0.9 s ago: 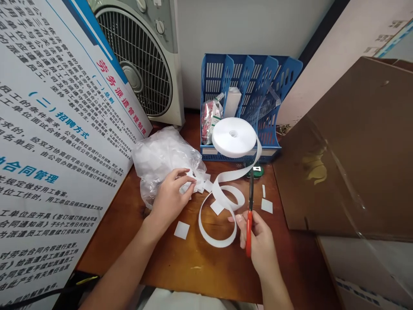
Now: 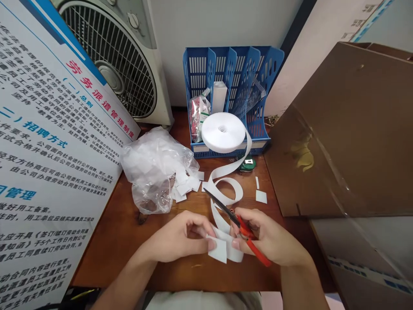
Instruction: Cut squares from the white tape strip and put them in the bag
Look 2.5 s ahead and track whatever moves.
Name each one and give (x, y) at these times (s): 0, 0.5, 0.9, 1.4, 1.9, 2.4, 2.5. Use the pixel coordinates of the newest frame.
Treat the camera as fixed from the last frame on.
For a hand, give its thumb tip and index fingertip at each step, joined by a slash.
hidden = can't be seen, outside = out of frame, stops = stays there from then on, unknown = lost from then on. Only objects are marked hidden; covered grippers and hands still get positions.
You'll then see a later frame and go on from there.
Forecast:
red-handled scissors: (240, 226) (234, 217) (240, 213) (237, 209) stops
long white tape strip: (223, 196) (225, 190) (226, 188) (222, 187) stops
white tape square: (217, 250) (220, 239) (219, 234) (218, 230) (222, 229) stops
left hand: (218, 246)/(215, 246) (220, 235)/(222, 220) (220, 228)/(225, 229) (221, 226)/(224, 222) (223, 223)/(228, 215) stops
right hand: (233, 244)/(237, 236) (229, 234)/(236, 233) (232, 230)/(240, 228) (231, 228)/(236, 224) stops

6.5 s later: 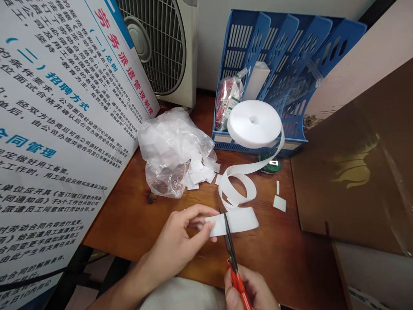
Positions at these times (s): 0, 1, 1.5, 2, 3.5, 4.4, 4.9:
red-handled scissors: hidden hidden hidden (314, 254) (310, 237) (308, 236) (317, 241)
white tape square: (216, 226) (215, 226) (214, 222) (190, 180) (191, 165) (224, 190) (272, 229)
left hand: (216, 223)/(220, 218) (215, 223)/(221, 219) (215, 220)/(218, 215) (197, 187)/(195, 188) (197, 168)/(197, 167) (222, 196)/(224, 197) (266, 230)/(275, 232)

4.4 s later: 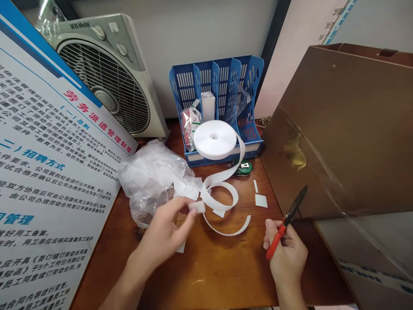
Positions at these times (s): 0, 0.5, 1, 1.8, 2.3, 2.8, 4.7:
red-handled scissors: (284, 226) (290, 228) (238, 216) (241, 224) (220, 220) (224, 217) hidden
white tape square: (197, 207) (249, 230) (200, 216) (205, 240) (210, 236) (209, 236) (193, 238)
left hand: (196, 212)/(199, 213) (244, 232)/(252, 231) (201, 218)/(205, 219) (206, 241)/(195, 244) (213, 235)/(206, 223) (210, 236)/(212, 227) (192, 236)/(196, 227)
right hand: (266, 220)/(269, 229) (270, 224)/(270, 229) (218, 222)/(224, 219) (225, 234)/(227, 229) (215, 234)/(219, 230) (216, 232)/(216, 225) unknown

